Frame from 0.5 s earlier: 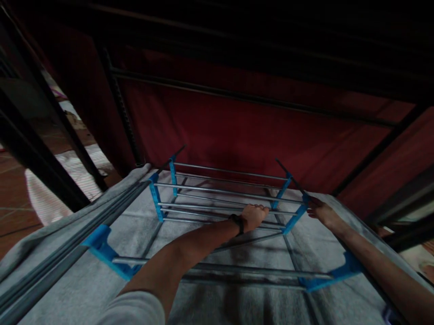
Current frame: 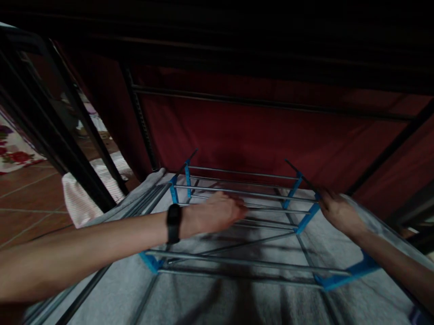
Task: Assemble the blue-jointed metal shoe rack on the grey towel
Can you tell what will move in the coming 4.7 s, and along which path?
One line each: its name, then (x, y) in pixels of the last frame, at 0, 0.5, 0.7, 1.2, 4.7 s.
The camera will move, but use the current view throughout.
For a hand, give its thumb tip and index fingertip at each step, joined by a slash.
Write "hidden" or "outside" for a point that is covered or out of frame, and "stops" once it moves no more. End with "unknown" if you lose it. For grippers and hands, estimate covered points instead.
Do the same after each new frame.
metal shoe rack with blue joints: (241, 226) (234, 220) (232, 216) (230, 216) (240, 217)
right hand: (319, 202)/(314, 193) (222, 216)/(212, 207) (198, 210)/(193, 203) (193, 207)/(185, 205) (302, 221)/(303, 221)

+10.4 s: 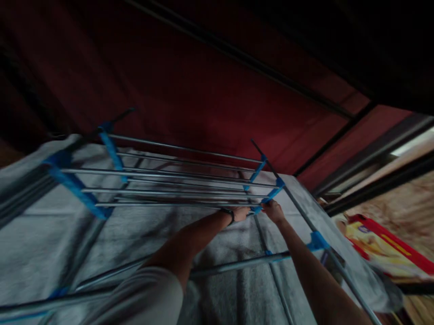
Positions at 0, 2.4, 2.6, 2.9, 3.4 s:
right hand: (259, 204)/(259, 205) (142, 217)/(136, 217) (137, 219)/(132, 215) (136, 222)/(130, 216) (134, 221)/(133, 218)

